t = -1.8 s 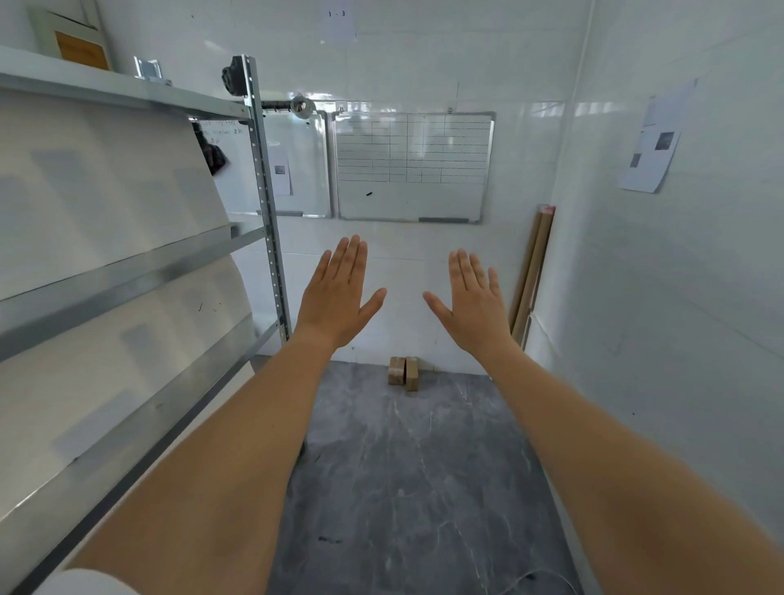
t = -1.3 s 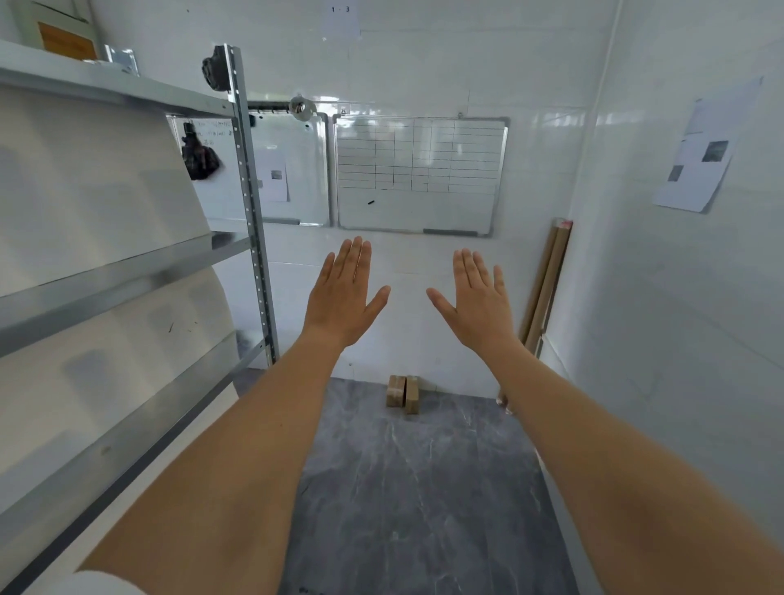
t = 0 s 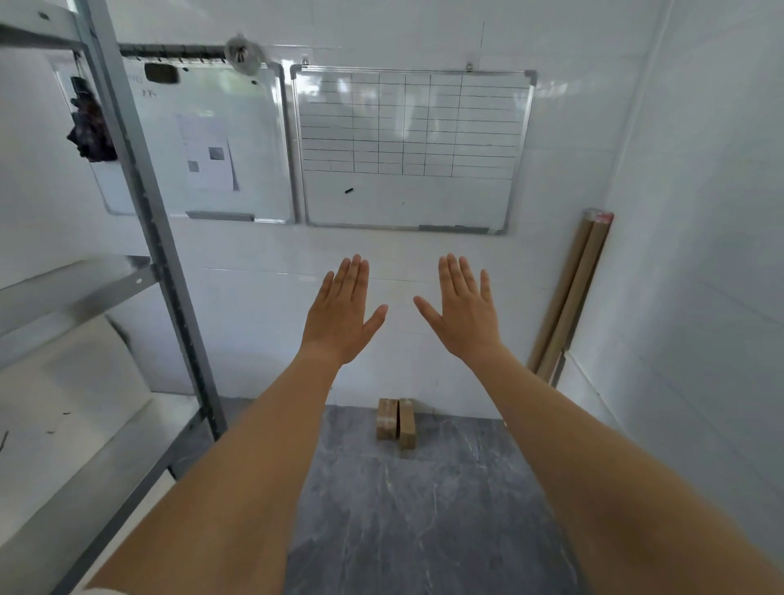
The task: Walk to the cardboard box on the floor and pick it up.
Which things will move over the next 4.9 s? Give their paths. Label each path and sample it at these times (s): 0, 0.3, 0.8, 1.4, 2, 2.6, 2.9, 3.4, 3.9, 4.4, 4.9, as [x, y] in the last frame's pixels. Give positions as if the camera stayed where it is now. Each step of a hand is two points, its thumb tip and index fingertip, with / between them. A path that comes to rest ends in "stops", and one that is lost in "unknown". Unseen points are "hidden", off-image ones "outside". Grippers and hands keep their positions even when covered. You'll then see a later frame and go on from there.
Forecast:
long cardboard box with green note: [407, 424] [407, 424] [407, 424] [407, 424] [407, 424] [407, 424] [407, 424] [407, 424] [407, 424] [406, 423] [408, 391]
left hand: [381, 303]/[360, 259] [396, 270]/[377, 234] [386, 270]/[369, 244] [383, 278]/[369, 264] [399, 280]/[389, 269] [399, 300]/[391, 303] [396, 314]/[397, 324] [396, 358]/[395, 367] [399, 398]/[396, 405] [400, 406]/[406, 415] [401, 371]/[409, 381]
right hand: [419, 297]/[448, 257] [430, 266]/[454, 235] [417, 270]/[435, 247] [401, 279]/[416, 265] [412, 285]/[422, 276] [419, 305]/[427, 302] [423, 318]/[429, 318] [420, 361]/[423, 365] [417, 405]/[419, 410] [411, 410]/[409, 417] [413, 378]/[411, 385]

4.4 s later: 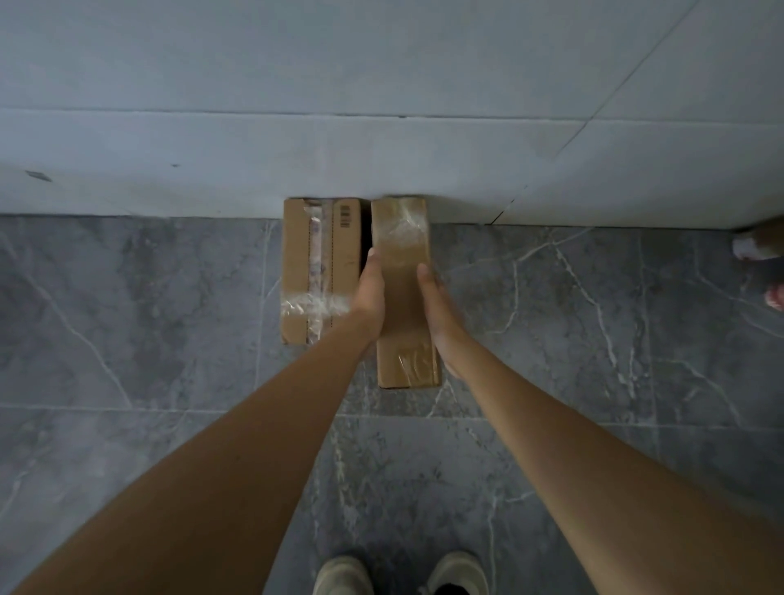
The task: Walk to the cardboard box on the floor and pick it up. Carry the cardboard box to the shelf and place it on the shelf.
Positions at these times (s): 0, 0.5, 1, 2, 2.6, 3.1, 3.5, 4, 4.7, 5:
long cardboard box with green note: [403, 292] [414, 271] hidden hidden hidden hidden hidden hidden hidden hidden
left hand: [375, 248]/[400, 265] [333, 125]/[424, 199] unknown
right hand: [421, 263]/[415, 267] [473, 190]/[440, 212] unknown

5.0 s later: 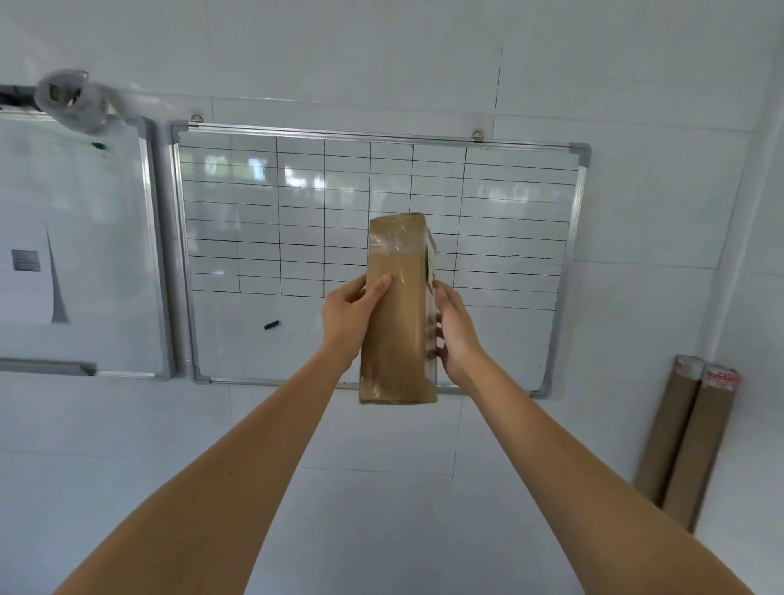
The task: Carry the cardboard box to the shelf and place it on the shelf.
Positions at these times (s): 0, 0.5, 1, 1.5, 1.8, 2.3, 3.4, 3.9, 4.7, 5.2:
long cardboard box with green note: [399, 310] [414, 317] [410, 348] [445, 329] [420, 331] [414, 352] [422, 337] [408, 326] [289, 378] [156, 489]
left hand: [388, 274]/[383, 268] [394, 292]/[371, 284] [399, 311]/[400, 314] [387, 337]/[388, 357] [367, 322]/[369, 337] [354, 333]/[357, 345] [396, 310]/[386, 298] [364, 296]/[384, 299] [239, 337]/[243, 343] [63, 460]/[65, 468]
right hand: [438, 287]/[427, 284] [433, 287]/[457, 286] [449, 285]/[435, 305] [493, 293]/[484, 306] [480, 315]/[477, 328] [469, 335]/[459, 341] [454, 318]/[433, 325] [442, 315]/[431, 313] [314, 352]/[314, 360] [191, 440]/[186, 442]

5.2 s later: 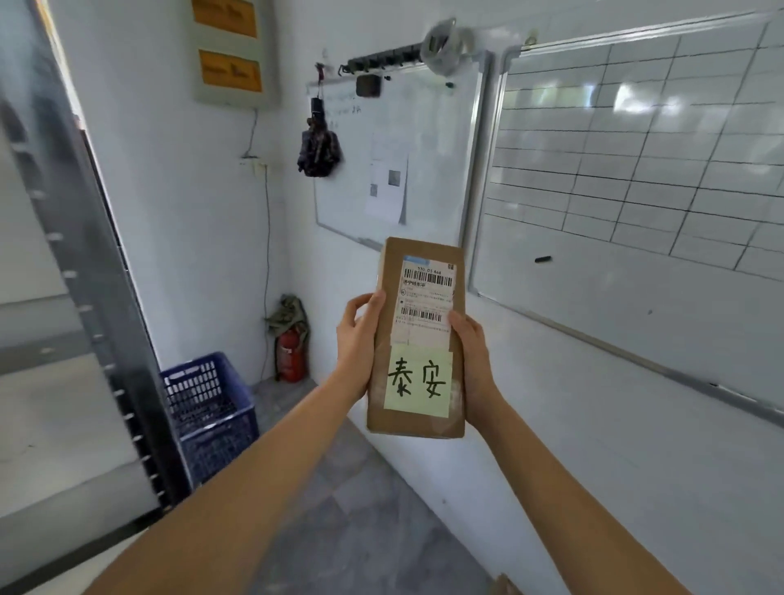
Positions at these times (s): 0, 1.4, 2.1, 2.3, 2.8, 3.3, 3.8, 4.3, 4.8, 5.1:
long cardboard box with green note: [418, 337] outside hidden hidden hidden hidden hidden hidden hidden hidden
left hand: [381, 294]/[381, 301] outside unknown
right hand: [444, 315]/[443, 320] outside unknown

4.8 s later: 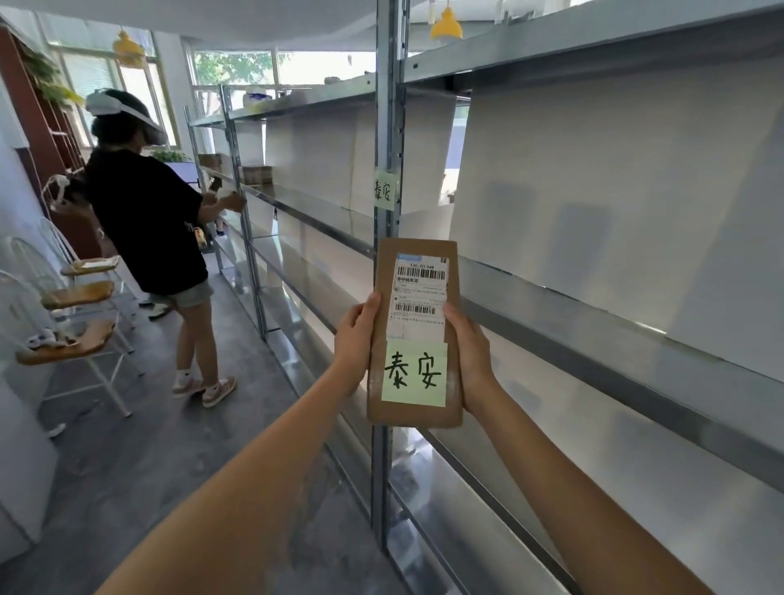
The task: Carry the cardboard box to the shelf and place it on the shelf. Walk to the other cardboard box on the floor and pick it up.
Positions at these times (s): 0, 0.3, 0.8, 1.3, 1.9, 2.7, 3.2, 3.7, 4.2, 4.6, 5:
long cardboard box with green note: [415, 332] [410, 309] [399, 279] [414, 257] [432, 255] [460, 262] [460, 260] [458, 259] [430, 249] hidden hidden
left hand: [375, 296]/[381, 309] [371, 277]/[378, 290] [372, 244]/[382, 262] [387, 261]/[395, 265] [392, 234]/[400, 250] [423, 232]/[434, 240] [426, 233]/[438, 238] [426, 228]/[434, 237] [521, 292]/[552, 266] outside unknown
right hand: [441, 308]/[439, 314] [428, 286]/[427, 291] [417, 259]/[423, 268] [440, 244]/[448, 257] [492, 229]/[513, 244] [504, 255]/[536, 274] [505, 255]/[536, 271] [506, 248]/[549, 270] [585, 329]/[678, 324] unknown

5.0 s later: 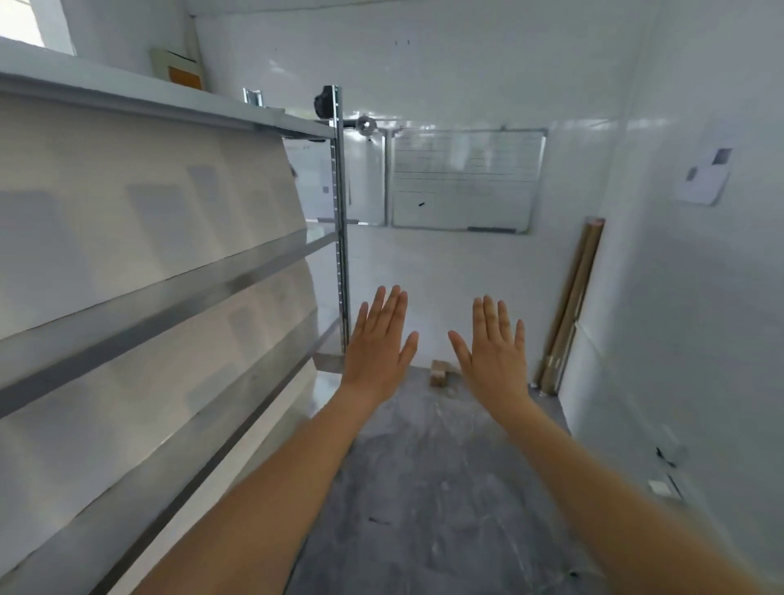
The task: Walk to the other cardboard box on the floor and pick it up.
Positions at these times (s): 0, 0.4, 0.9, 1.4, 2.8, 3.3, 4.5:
left hand: [413, 330]/[398, 289] [449, 336]/[438, 300] [421, 313]/[412, 286] [427, 292]/[418, 272] [455, 256]/[447, 243] [456, 253]/[450, 243] [443, 252]/[438, 246]
right hand: [452, 334]/[482, 299] [484, 342]/[509, 314] [446, 323]/[468, 304] [458, 303]/[473, 285] [476, 259]/[486, 248] [476, 260]/[484, 251] [455, 255]/[461, 250]

